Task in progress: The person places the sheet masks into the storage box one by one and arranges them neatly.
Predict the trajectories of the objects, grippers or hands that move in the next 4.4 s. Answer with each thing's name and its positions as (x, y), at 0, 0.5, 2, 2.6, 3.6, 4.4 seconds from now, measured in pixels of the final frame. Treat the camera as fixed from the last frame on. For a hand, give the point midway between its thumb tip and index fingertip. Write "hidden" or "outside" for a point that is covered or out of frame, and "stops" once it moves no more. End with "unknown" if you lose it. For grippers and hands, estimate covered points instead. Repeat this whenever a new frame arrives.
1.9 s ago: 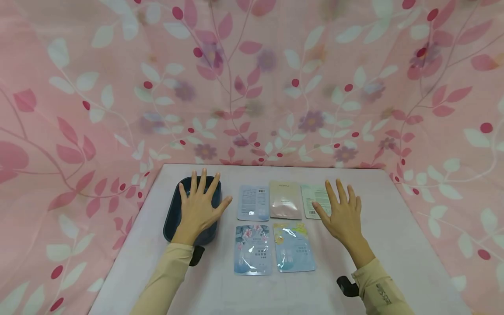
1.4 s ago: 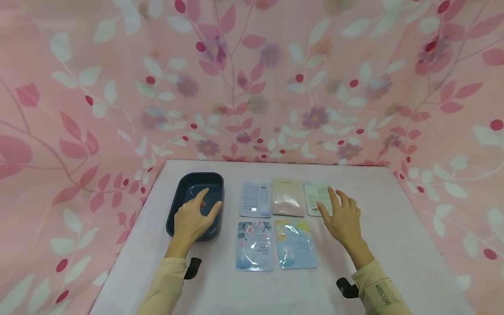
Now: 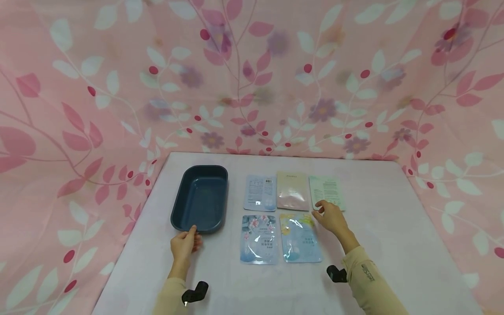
blue and yellow sheet mask packet: (300, 237) (300, 237) (300, 239) (301, 238) (298, 216) (266, 193)
right hand: (314, 210) (311, 215) (309, 221) (310, 216) (295, 199) (270, 179)

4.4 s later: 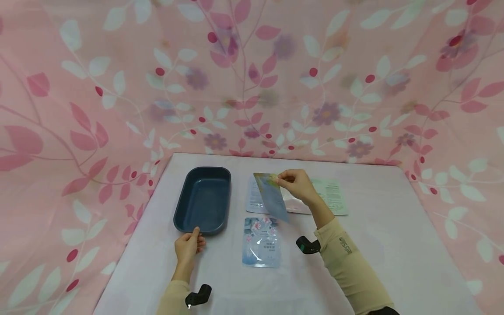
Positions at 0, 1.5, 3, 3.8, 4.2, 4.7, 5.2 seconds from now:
blue and yellow sheet mask packet: (271, 195) (212, 188) (198, 205) (202, 209) stops
right hand: (275, 181) (209, 173) (205, 186) (215, 189) (220, 192) (244, 203) (275, 207)

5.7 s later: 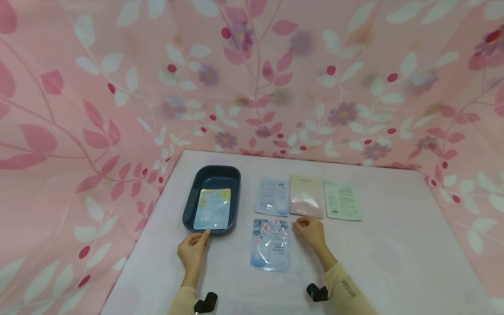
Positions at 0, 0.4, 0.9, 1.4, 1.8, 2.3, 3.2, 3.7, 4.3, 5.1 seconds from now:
blue sheet mask packet with pink flowers: (271, 244) (271, 244) (270, 247) (271, 247) (270, 247) (269, 247) (265, 241) (257, 214) (225, 202) (209, 202)
right hand: (294, 224) (284, 226) (283, 228) (281, 226) (281, 225) (280, 225) (272, 219) (255, 204) (222, 188) (201, 185)

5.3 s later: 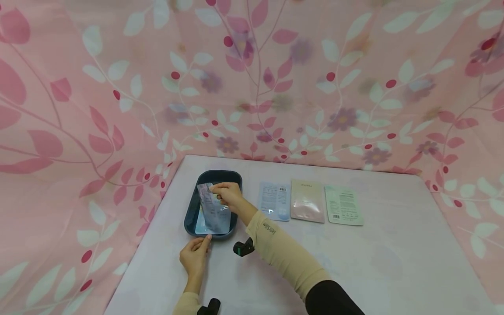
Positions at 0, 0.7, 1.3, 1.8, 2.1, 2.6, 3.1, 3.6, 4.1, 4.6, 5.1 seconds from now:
right hand: (208, 190) (232, 192) (237, 195) (263, 195) (261, 198) (266, 201) (280, 198) (299, 194) (320, 196) (337, 196) (350, 199)

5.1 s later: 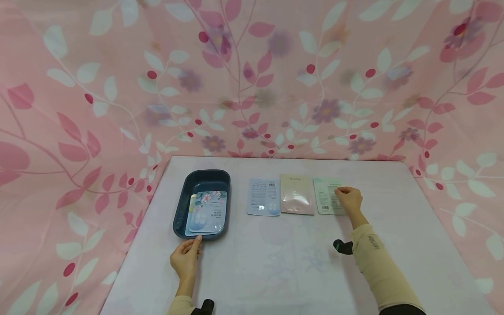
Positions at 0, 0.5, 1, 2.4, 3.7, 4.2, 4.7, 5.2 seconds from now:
pale green sheet mask packet: (330, 196) (330, 196) (330, 196) (332, 196) (322, 182) (294, 175) (265, 174) (237, 182)
right hand: (337, 191) (344, 191) (348, 196) (349, 203) (337, 182) (308, 175) (278, 175) (248, 181)

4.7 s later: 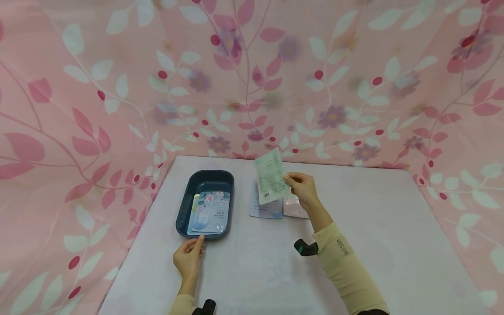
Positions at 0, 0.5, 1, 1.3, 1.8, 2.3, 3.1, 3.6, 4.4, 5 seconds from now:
pale green sheet mask packet: (271, 176) (243, 183) (222, 193) (216, 198) (211, 206) (208, 210) stops
right hand: (283, 178) (252, 183) (231, 191) (222, 197) (216, 202) (218, 211) (241, 203) (292, 196) (314, 201) (320, 205)

